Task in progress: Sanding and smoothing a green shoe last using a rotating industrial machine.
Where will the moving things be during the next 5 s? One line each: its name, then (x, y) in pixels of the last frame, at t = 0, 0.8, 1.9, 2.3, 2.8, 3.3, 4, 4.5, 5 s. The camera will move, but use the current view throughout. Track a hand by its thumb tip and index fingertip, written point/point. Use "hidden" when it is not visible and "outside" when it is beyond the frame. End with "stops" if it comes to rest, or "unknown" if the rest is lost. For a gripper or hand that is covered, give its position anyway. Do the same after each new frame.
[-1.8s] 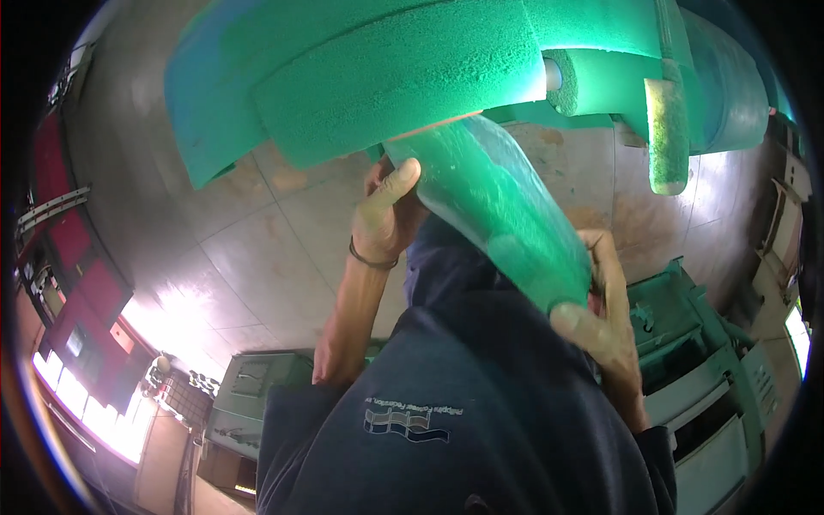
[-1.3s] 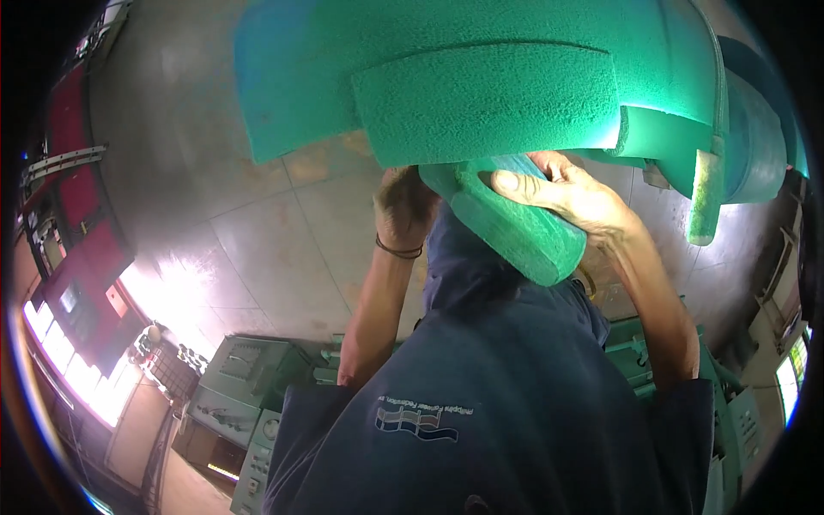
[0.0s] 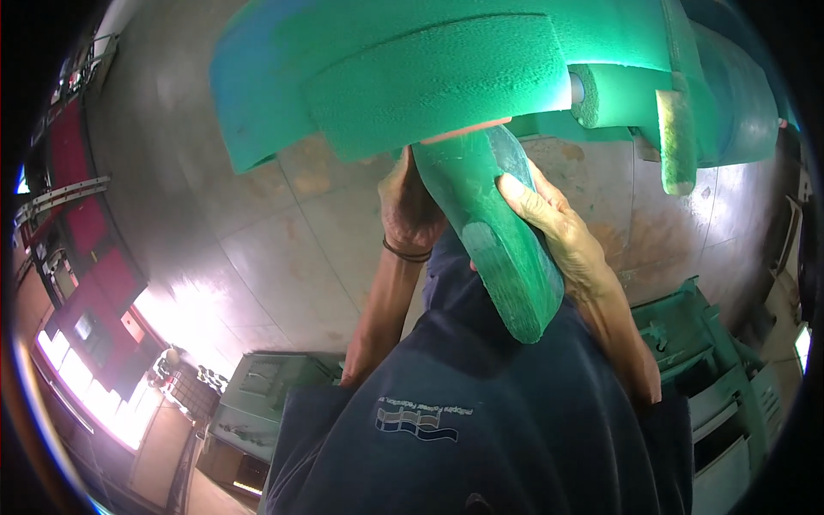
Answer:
green shoe last: (489, 219) (483, 200) (486, 226) (482, 226) (488, 235) (483, 234) (488, 238) (487, 229) (496, 235)
left hand: (400, 144)/(439, 126) (408, 126)/(442, 108) (398, 144)/(433, 126) (389, 142)/(424, 124) (398, 139)/(439, 122) (392, 146)/(425, 129) (401, 140)/(443, 125) (396, 139)/(427, 123) (414, 138)/(448, 122)
right hand: (508, 183)/(484, 162) (507, 156)/(482, 137) (500, 184)/(479, 172) (501, 179)/(479, 162) (518, 200)/(493, 179) (501, 193)/(479, 177) (516, 203)/(491, 189) (508, 187)/(481, 175) (528, 207)/(497, 192)

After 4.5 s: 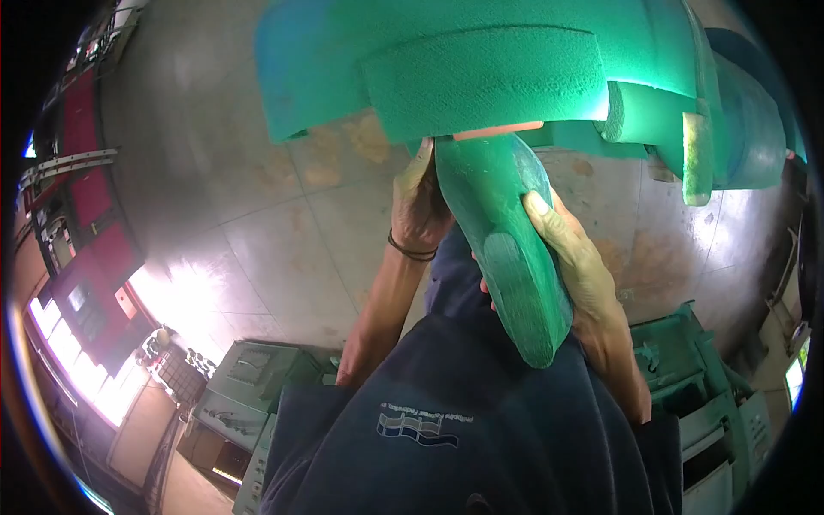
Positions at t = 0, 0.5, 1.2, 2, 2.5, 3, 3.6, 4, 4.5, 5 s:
green shoe last: (505, 238) (513, 245) (515, 248) (518, 243) (528, 246) (513, 234) (516, 248) (513, 244) (523, 266) (525, 252)
left hand: (419, 138)/(452, 125) (438, 138)/(474, 126) (440, 138)/(478, 130) (449, 133)/(487, 124) (505, 153)/(498, 142) (432, 135)/(470, 122) (442, 141)/(486, 129) (430, 145)/(474, 131) (447, 151)/(494, 135) (445, 143)/(480, 132)
right hand: (534, 198)/(503, 183) (551, 220)/(517, 202) (553, 222)/(518, 205) (569, 207)/(507, 213) (561, 243)/(535, 222) (557, 193)/(508, 202) (566, 217)/(520, 214) (558, 207)/(515, 211) (572, 230)/(520, 239) (573, 206)/(509, 228)

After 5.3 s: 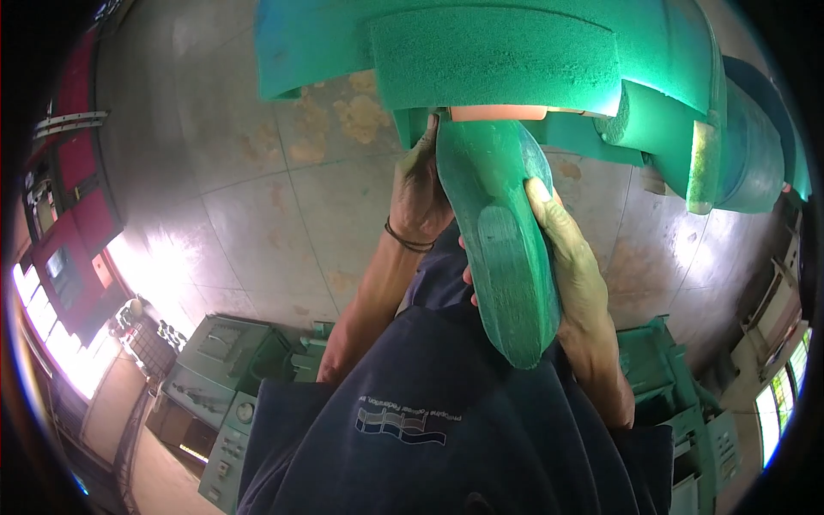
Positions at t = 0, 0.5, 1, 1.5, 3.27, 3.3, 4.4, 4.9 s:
green shoe last: (500, 232) (499, 239) (494, 233) (507, 260) (494, 124) (486, 121) (499, 112) (506, 115)
left hand: (424, 124)/(465, 112) (420, 132)/(464, 120) (410, 126)/(450, 109) (439, 129)/(481, 122) (513, 158)/(471, 107) (508, 154)/(458, 104) (497, 129)/(460, 85) (505, 129)/(478, 88)
right hand: (550, 187)/(494, 201) (538, 193)/(503, 185) (533, 179)/(496, 172) (567, 225)/(505, 230) (518, 89)/(492, 84) (515, 82)/(490, 76) (522, 61)/(493, 59) (528, 74)/(504, 68)

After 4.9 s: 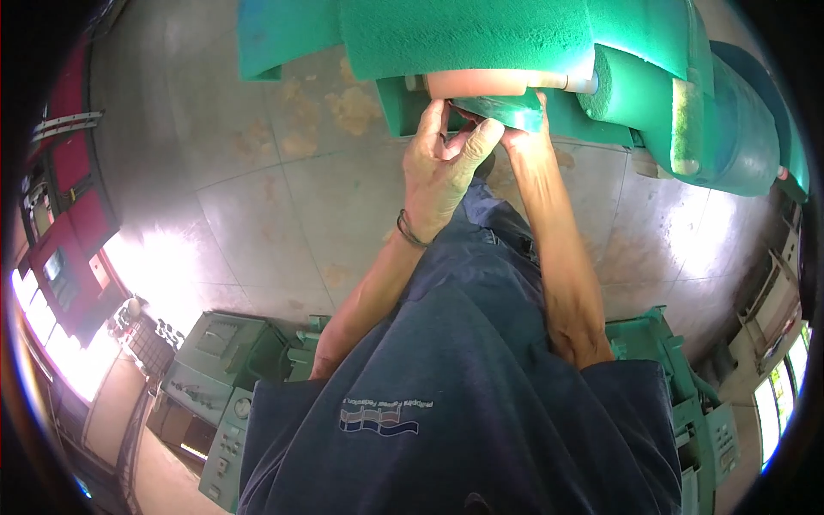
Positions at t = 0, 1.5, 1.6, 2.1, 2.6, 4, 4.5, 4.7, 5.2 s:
green shoe last: (500, 112) (506, 126) (506, 128) (471, 121) (455, 115) (454, 110) (455, 108) (456, 108) (470, 112)
left hand: (498, 128)/(471, 86) (498, 150)/(453, 95) (502, 156)/(453, 98) (465, 148)/(422, 100) (425, 146)/(427, 121) (436, 137)/(422, 108) (435, 133)/(421, 101) (436, 131)/(422, 100) (454, 132)/(435, 94)
right hand: (522, 69)/(498, 64) (507, 88)/(491, 77) (496, 96)/(486, 85) (492, 70)/(461, 62) (469, 59)/(436, 74) (473, 53)/(438, 68) (479, 52)/(439, 65) (480, 55)/(441, 68) (492, 65)/(459, 66)

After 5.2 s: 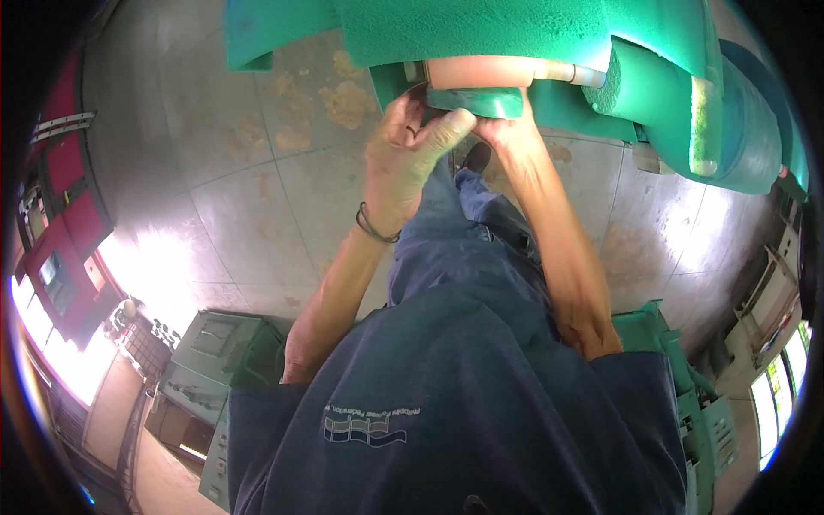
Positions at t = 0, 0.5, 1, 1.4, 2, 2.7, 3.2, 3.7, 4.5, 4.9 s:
green shoe last: (476, 102) (482, 104) (512, 118) (494, 111) (508, 131) (497, 118) (499, 108) (502, 116) (483, 112) (477, 113)
left hand: (463, 121)/(441, 82) (468, 117)/(439, 78) (507, 148)/(455, 90) (485, 134)/(445, 81) (498, 166)/(438, 105) (416, 71)/(417, 65) (405, 67)/(422, 60) (408, 69)/(411, 62) (389, 71)/(394, 67) (380, 77)/(384, 74)
right hand: (498, 55)/(463, 55) (507, 51)/(468, 44) (504, 79)/(489, 65) (506, 67)/(479, 56) (478, 108)/(471, 91) (545, 151)/(555, 129) (516, 115)/(551, 104) (550, 138)/(572, 122) (558, 126)/(552, 117) (578, 126)/(542, 116)

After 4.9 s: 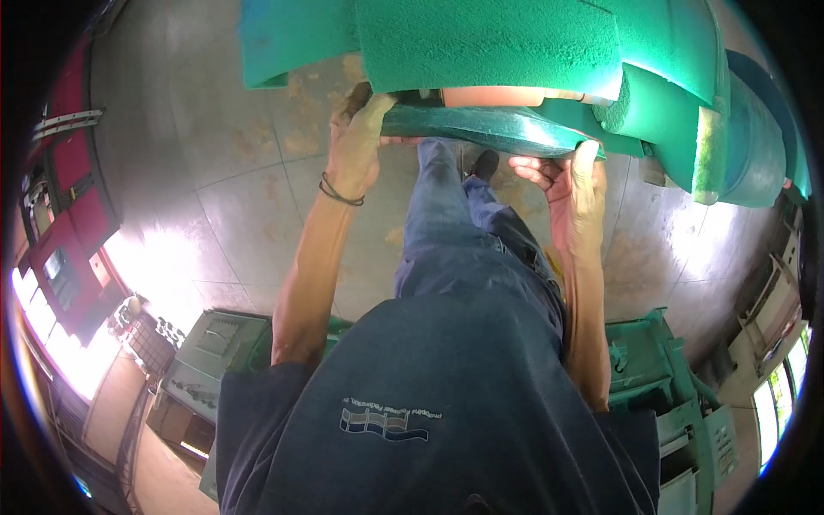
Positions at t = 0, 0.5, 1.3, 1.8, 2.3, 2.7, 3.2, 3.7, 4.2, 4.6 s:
green shoe last: (491, 129) (485, 136) (513, 139) (485, 128) (498, 134) (526, 147) (541, 233) (478, 212) (492, 145) (494, 128)
left hand: (395, 90)/(398, 87) (433, 144)/(407, 86) (470, 141)/(441, 74) (429, 130)/(410, 84) (441, 128)/(421, 78) (488, 139)/(467, 82) (486, 172)/(494, 145) (465, 153)/(485, 143) (420, 139)/(425, 110) (414, 118)/(409, 85)
right hand: (590, 145)/(554, 132) (610, 159)/(574, 150) (638, 181)/(593, 160) (607, 155)/(574, 145) (621, 168)/(587, 152) (651, 212)/(600, 179) (592, 312)/(619, 278) (495, 280)/(531, 243) (539, 178)/(556, 157) (512, 136)/(551, 126)

